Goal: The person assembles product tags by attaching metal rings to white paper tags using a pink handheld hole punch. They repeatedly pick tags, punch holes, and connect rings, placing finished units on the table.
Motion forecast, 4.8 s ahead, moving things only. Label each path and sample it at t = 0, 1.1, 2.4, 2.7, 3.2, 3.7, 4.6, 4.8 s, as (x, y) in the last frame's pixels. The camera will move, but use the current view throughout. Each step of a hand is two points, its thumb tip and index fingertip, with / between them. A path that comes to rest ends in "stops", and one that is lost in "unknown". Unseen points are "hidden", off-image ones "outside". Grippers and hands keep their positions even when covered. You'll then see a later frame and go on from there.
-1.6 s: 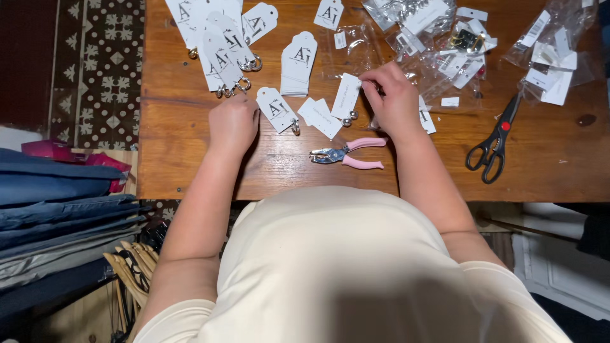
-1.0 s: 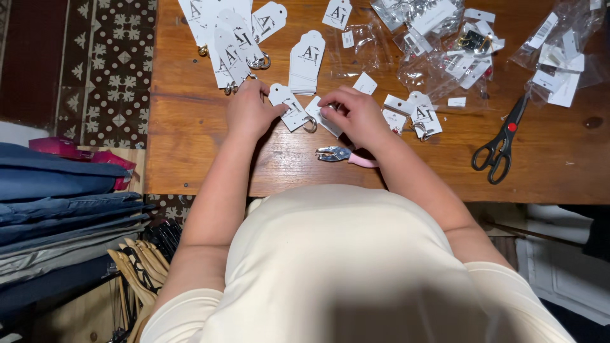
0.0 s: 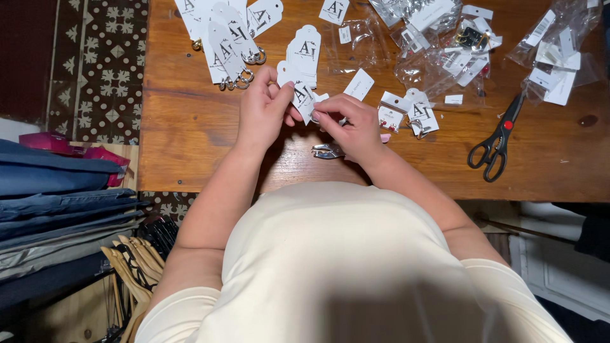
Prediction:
white logo tag with silver hoops: (299, 94) (305, 88) (310, 86) (309, 86) (309, 81) (323, 77) (310, 71) (309, 66)
left hand: (289, 86)/(287, 87) (260, 108)/(259, 106) (313, 104)/(312, 96) (318, 104)/(316, 97) (320, 103)/(317, 97) (322, 101)/(321, 96) (301, 85)/(304, 95) (299, 80)/(303, 87)
right hand: (317, 112)/(314, 108) (328, 97)/(329, 85) (333, 100)/(333, 86) (333, 98)/(334, 88) (334, 96)/(336, 88) (333, 97)/(337, 90) (318, 108)/(324, 90) (320, 107)/(327, 91)

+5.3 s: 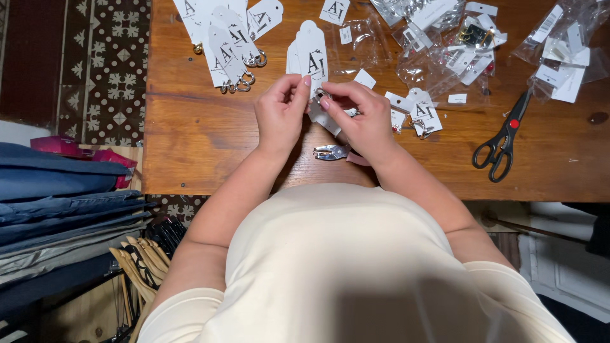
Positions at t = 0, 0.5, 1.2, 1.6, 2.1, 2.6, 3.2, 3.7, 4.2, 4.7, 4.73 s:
white logo tag with silver hoops: (314, 59) (318, 59) (318, 49) (336, 50) (324, 60) (314, 54) (310, 61) (361, 98) (357, 101) (326, 91) (314, 98)
left hand: (305, 79)/(311, 85) (310, 82)/(314, 85) (309, 76)/(315, 79) (325, 86)/(329, 78) (326, 88)/(320, 88) (312, 71)/(303, 90) (311, 81)/(312, 88) (320, 84)/(331, 77) (328, 87)/(325, 90) (325, 84)/(322, 89) (320, 85)/(319, 80)
right hand: (324, 100)/(324, 86) (330, 96)/(325, 81) (329, 94)/(328, 78) (347, 90)/(345, 74) (340, 98)/(340, 84) (333, 110)/(330, 98) (335, 102)/(336, 96) (351, 90)/(348, 90) (346, 103)/(345, 84) (340, 93)/(342, 90) (342, 92)/(343, 89)

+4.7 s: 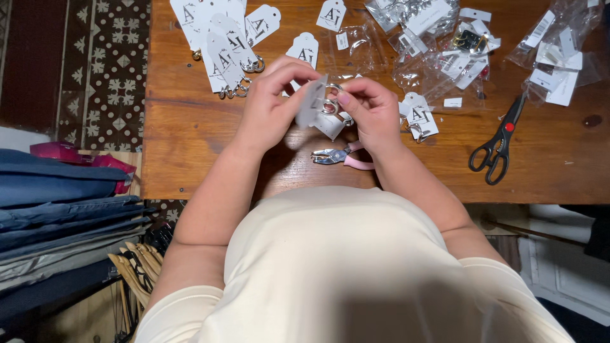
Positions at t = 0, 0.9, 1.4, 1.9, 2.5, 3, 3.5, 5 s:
white logo tag with silver hoops: (311, 101) (234, 72) (240, 61) (227, 62) (238, 57) (243, 48) hidden (236, 52)
white card with silver ball earrings: (356, 90) (356, 90) (356, 90) (356, 90) (356, 90) (356, 90) (356, 90) (362, 80)
left hand: (316, 88)/(315, 83) (227, 75)/(223, 89) (229, 66)/(222, 82) (219, 65)/(218, 73) (229, 61)/(225, 65) (230, 55)/(217, 49) (269, 69)/(266, 41) (352, 110)/(354, 96)
right hand: (338, 95)/(340, 92) (358, 102)/(358, 93) (318, 120)/(316, 111) (346, 110)/(344, 100) (398, 112)/(400, 100) (408, 119)/(410, 109) (390, 124)/(390, 115) (357, 108)/(358, 97)

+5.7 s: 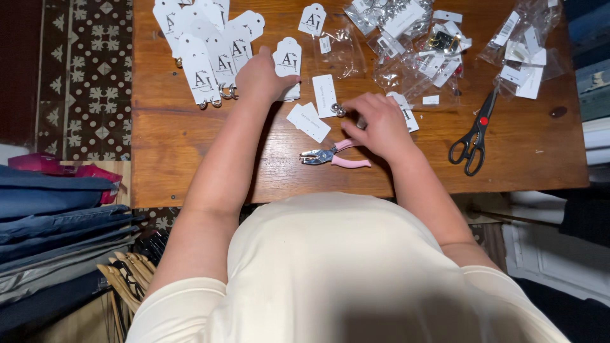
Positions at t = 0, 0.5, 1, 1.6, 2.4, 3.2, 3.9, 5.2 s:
white scalloped logo tag: (287, 63) (286, 53) (289, 53) (307, 66) (311, 65) (269, 34) (282, 55) (277, 55)
pink-handled hole punch: (335, 154) (335, 160) (362, 88) (335, 56) (337, 50) (324, 98) (321, 108) (321, 104)
left hand: (300, 79)/(271, 67) (287, 73)/(265, 77) (292, 72)/(295, 88) (300, 80)/(290, 102) (303, 77)/(300, 74) (281, 56)/(278, 71) (288, 79)/(299, 66) (281, 77)/(289, 66)
right hand: (344, 123)/(345, 108) (345, 168)/(341, 147) (356, 115)/(342, 90) (302, 79)/(314, 60) (313, 74)/(316, 55) (318, 119)/(310, 87) (306, 128)/(311, 103) (308, 113)/(314, 97)

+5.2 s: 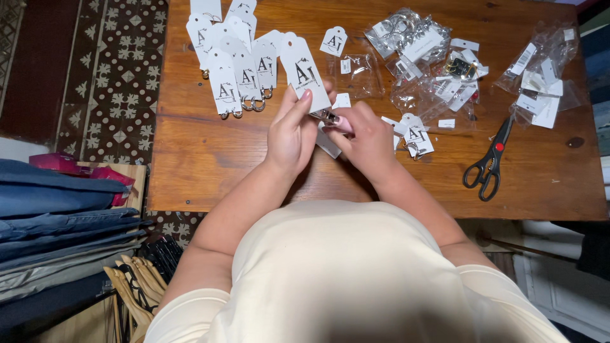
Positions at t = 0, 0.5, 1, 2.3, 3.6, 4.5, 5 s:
white scalloped logo tag: (305, 74) (292, 59) (292, 62) (307, 66) (311, 64) (317, 58) (311, 57)
left hand: (308, 94)/(316, 85) (303, 79)/(296, 85) (303, 83)/(298, 85) (313, 85)/(299, 103) (309, 86)/(303, 108) (307, 84)/(308, 100) (302, 84)/(303, 99)
right hand: (327, 130)/(334, 115) (332, 141)/(333, 118) (332, 135)/(334, 115) (330, 139)/(326, 128) (333, 136)/(328, 130) (331, 140)/(326, 126) (357, 133)/(325, 120)

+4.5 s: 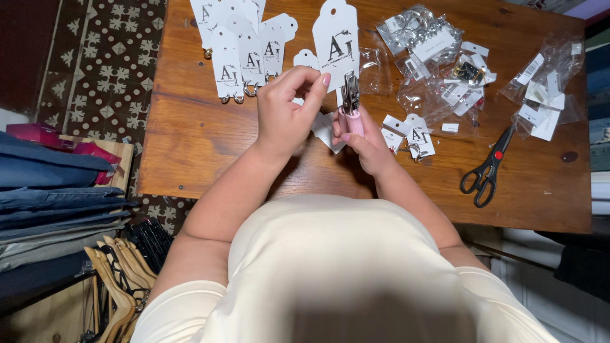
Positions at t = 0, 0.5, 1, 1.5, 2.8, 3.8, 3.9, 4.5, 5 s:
pink-handled hole punch: (353, 111) (351, 112) (351, 121) (349, 129) (343, 119) (345, 119) (345, 118) (347, 121) (348, 123)
right hand: (338, 134)/(334, 118) (367, 128)/(334, 112) (343, 151)/(334, 137) (342, 150)/(328, 140) (339, 142)/(321, 117) (339, 142)/(329, 127) (339, 141)/(329, 127) (340, 142)/(330, 126) (342, 147)/(336, 136)

